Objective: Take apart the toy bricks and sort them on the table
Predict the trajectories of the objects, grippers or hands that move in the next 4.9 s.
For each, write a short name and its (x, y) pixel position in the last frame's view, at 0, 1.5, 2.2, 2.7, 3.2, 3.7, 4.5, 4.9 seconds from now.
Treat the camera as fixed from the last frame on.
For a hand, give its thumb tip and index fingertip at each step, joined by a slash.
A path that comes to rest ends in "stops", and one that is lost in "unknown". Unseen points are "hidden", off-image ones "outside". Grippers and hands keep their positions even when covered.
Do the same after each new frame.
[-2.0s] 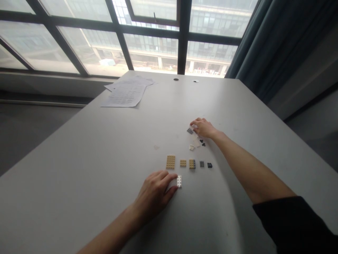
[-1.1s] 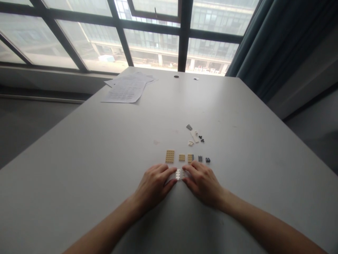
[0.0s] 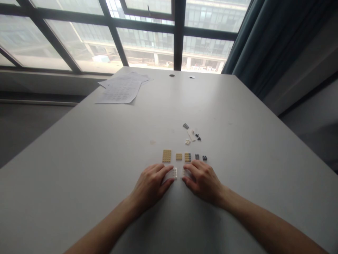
narrow white studded plate: (184, 173) (176, 175) stops
pair of grey studded plates: (186, 127) (186, 127) (186, 127) (183, 127) (173, 131) (181, 154) stops
left hand: (172, 178)/(173, 169) (168, 178)/(171, 172) (177, 142)/(179, 136) (182, 127)/(184, 127) (172, 131)/(171, 131) (181, 155)/(181, 155) (179, 157)/(181, 159) (179, 156)/(181, 155)
right hand: (184, 177)/(184, 170) (175, 179)/(175, 172) (194, 181)/(190, 177) (193, 180)/(189, 178) (193, 179)/(189, 177) (192, 158)/(188, 154) (185, 157)/(185, 157) (185, 158)/(187, 156)

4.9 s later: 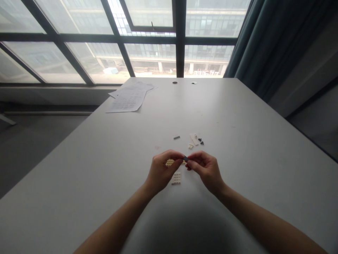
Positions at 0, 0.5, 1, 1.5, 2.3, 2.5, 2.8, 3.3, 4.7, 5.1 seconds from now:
pair of grey studded plates: (185, 159) (183, 161) (170, 175) (171, 176) stops
narrow grey studded plate: (177, 138) (177, 138) (177, 138) (177, 138) (177, 138) (177, 138) (177, 138) (177, 138) (196, 168) (195, 172)
left hand: (182, 160)/(184, 159) (182, 160)/(181, 157) (169, 174)/(171, 173) (170, 181)/(173, 172) (172, 180)/(176, 172) (173, 180)/(176, 172) (173, 180)/(176, 171) (172, 158)/(172, 154) (194, 169)/(195, 168) (196, 168)/(194, 167)
right hand: (188, 162)/(190, 160) (184, 167)/(187, 164) (177, 184)/(175, 174) (177, 183)/(176, 175) (177, 181)/(178, 175) (176, 181)/(178, 175) (176, 182)/(178, 175) (189, 175)/(188, 168) (195, 173)/(199, 168) (195, 179)/(195, 166)

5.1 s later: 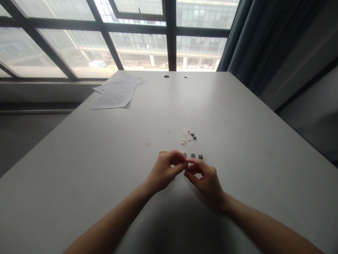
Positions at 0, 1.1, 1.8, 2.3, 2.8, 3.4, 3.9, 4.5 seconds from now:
narrow grey studded plate: (186, 168) (187, 180) (183, 174) (159, 174) (158, 175) (162, 174) stops
left hand: (187, 164)/(186, 163) (191, 182)/(190, 183) (161, 186)/(167, 181) (148, 176)/(150, 176) (155, 180)/(158, 171) (161, 178)/(162, 170) (162, 178)/(162, 169) (154, 172)/(156, 170)
right hand: (187, 175)/(186, 162) (186, 191)/(185, 173) (182, 182)/(182, 172) (157, 184)/(161, 174) (172, 180)/(172, 170) (173, 180)/(173, 172) (172, 179)/(173, 171) (197, 141)/(196, 137)

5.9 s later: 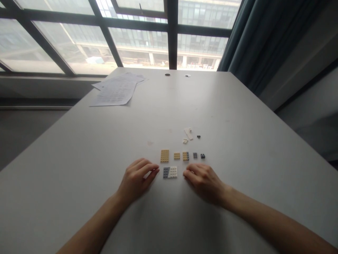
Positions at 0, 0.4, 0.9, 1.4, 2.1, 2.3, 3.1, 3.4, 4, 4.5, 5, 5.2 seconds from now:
small dark grey brick: (196, 142) (192, 154) (188, 173) (188, 173) (188, 173) (188, 173) (187, 177) (188, 176) (187, 177) stops
small dark grey brick: (199, 137) (199, 137) (199, 137) (198, 143) (197, 157) (196, 157) (186, 170) stops
left hand: (157, 170)/(159, 170) (157, 172)/(160, 171) (186, 149)/(188, 144) (198, 135)/(197, 138) (201, 158)/(200, 162) (198, 160)/(199, 164) (183, 178)/(184, 178) (184, 177)/(184, 176) (182, 176)/(184, 177) (182, 175)/(183, 176) stops
right hand: (189, 174)/(188, 179) (188, 175)/(186, 178) (203, 161)/(199, 161) (206, 155)/(203, 155) (201, 161)/(199, 154) (199, 162)/(197, 155) (192, 172)/(186, 168) (191, 174)/(187, 170) (190, 177)/(187, 173) (189, 175)/(187, 173) stops

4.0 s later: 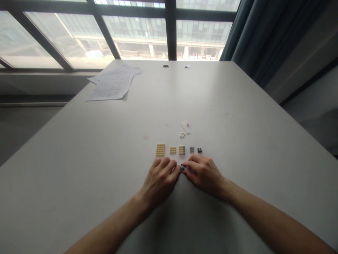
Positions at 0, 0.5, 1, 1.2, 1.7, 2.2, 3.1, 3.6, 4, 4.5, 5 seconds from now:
small white bricks: (182, 135) (182, 135) (182, 135) (182, 135) (182, 135) (182, 135) (191, 140) (194, 151) (194, 151) (193, 152) hidden
left hand: (177, 170)/(179, 171) (177, 169)/(178, 170) (176, 168)/(177, 169) (177, 168)/(177, 169) (176, 163)/(176, 161) (182, 136)/(182, 131) (192, 141)/(192, 139) (193, 153)/(192, 154) (193, 154)/(192, 152) (192, 155)/(193, 158) (191, 159)/(189, 166)
right hand: (186, 171)/(183, 167) (184, 169)/(183, 168) (183, 168)/(181, 166) (183, 167)/(182, 166) (184, 168)/(181, 164) (188, 162)/(185, 161) (195, 150)/(193, 145) (196, 151)/(193, 149) (197, 151)/(197, 147) (194, 155)/(195, 153) (193, 158)/(194, 157)

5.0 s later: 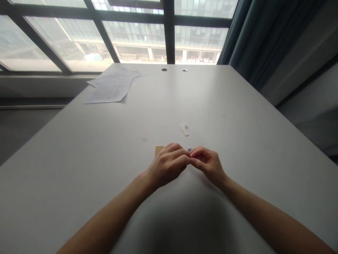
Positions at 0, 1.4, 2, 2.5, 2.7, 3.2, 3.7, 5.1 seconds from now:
long thin white tile: (183, 130) (183, 130) (182, 130) (182, 129) (166, 134) (162, 140) (162, 142) hidden
flat white tile pieces: (186, 128) (186, 128) (186, 128) (186, 128) (186, 128) (186, 128) (186, 128) (176, 134)
left hand: (189, 161)/(187, 167) (179, 154)/(176, 156) (182, 134)/(188, 132) (180, 130)/(181, 130) (165, 133)/(167, 132) (160, 137)/(164, 137) (160, 138)/(161, 134) (163, 140)/(163, 136)
right hand: (191, 160)/(192, 159) (188, 169)/(186, 170) (188, 167)/(186, 167) (189, 165)/(187, 166) (189, 164)/(188, 165) (190, 162)/(188, 163) (189, 131)/(185, 122) (180, 133)/(178, 134)

